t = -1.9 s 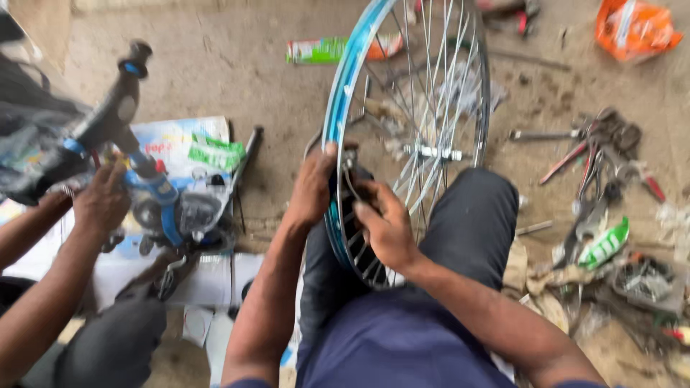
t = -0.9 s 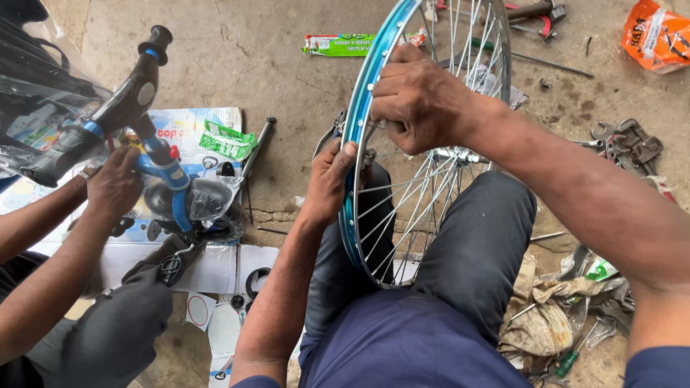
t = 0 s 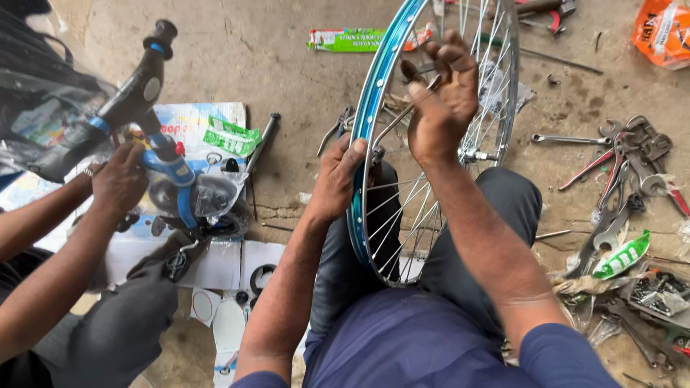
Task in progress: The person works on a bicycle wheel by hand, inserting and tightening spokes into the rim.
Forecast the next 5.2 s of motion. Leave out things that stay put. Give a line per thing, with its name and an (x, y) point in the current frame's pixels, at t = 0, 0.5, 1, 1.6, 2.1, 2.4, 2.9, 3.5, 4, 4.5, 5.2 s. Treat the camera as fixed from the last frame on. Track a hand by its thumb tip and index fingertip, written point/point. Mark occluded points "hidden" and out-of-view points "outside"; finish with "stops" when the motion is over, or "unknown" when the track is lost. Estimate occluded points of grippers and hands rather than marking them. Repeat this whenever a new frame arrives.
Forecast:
silver offset ring spanner: (408, 110) (402, 104) (401, 88) (434, 150) (399, 92) (397, 103) (418, 100) (413, 120) (480, 113) (392, 187) (402, 166)
left hand: (361, 141)/(370, 154) (362, 143)/(370, 152) (364, 144)/(374, 150) (359, 137)/(371, 148) (359, 141)/(370, 151) (357, 143)/(368, 153) (357, 141)/(365, 150) (356, 142)/(364, 149) (356, 145)/(363, 155) (350, 149)/(355, 153) (334, 149)/(345, 152)
right hand: (414, 88)/(440, 54) (417, 74)/(421, 56) (401, 78)/(408, 43) (419, 144)/(435, 146) (397, 79)/(407, 50) (398, 88)/(408, 69) (429, 82)/(442, 60) (422, 103)/(436, 99) (497, 92)/(496, 77) (371, 174)/(377, 167) (379, 155)/(377, 150)

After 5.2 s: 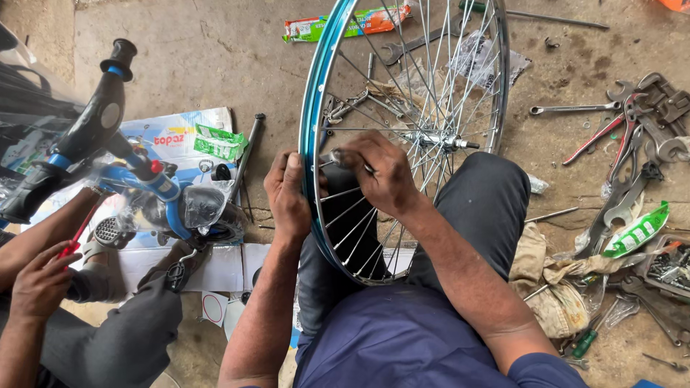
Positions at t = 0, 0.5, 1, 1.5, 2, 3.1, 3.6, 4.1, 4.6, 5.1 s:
blue-rimmed spoked bicycle wheel: (405, 124) (407, 126) (402, 130) (401, 134) (406, 129) (402, 126) (408, 126) (403, 132) (399, 130) (395, 137)
silver offset ring spanner: (369, 169) (359, 188) (372, 131) (346, 125) (352, 124) (331, 114) (381, 146) (354, 200) (390, 209) (361, 195)
left hand: (296, 158)/(311, 159) (312, 163)/(323, 156) (312, 163)/(325, 148) (320, 165)/(330, 164) (325, 158)/(335, 158) (318, 154)/(327, 154) (328, 163)/(332, 157) (320, 157)/(335, 147) (318, 158)/(340, 146) (314, 159)/(337, 147)
right hand: (342, 161)/(342, 155) (344, 177)/(333, 151) (457, 69)/(406, 74) (390, 59)/(347, 69) (381, 73)/(379, 59) (340, 75)/(335, 53) (381, 128)/(387, 138) (359, 205)/(357, 154) (385, 205)/(384, 175) (387, 182)/(372, 172)

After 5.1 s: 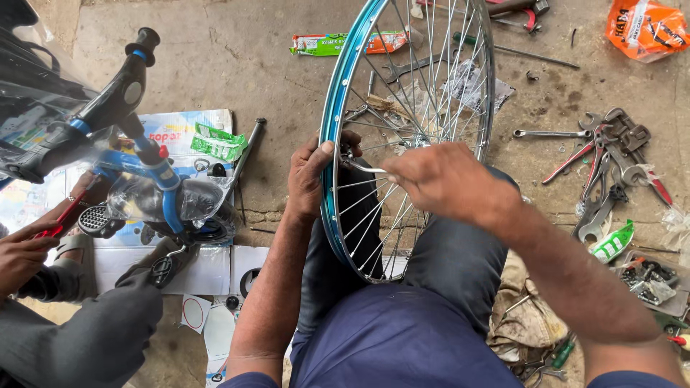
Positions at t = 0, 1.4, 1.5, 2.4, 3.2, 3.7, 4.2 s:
silver offset ring spanner: (383, 172) (452, 301) (452, 301) hidden hidden hidden hidden
small metal spoke tool: (346, 155) (349, 153) (353, 158) (363, 142) (354, 190) hidden hidden
left hand: (330, 145)/(351, 137) (328, 146)/(349, 140) (333, 146)/(345, 138) (314, 162)/(327, 157) (314, 189)/(327, 186) (321, 193)/(326, 184) (319, 193)/(326, 190)
right hand: (398, 171)/(384, 161) (395, 195)/(397, 172) (357, 172)/(359, 145) (363, 144)/(366, 135) (356, 205)/(349, 180) (342, 185)/(344, 169) (353, 196)/(365, 194)

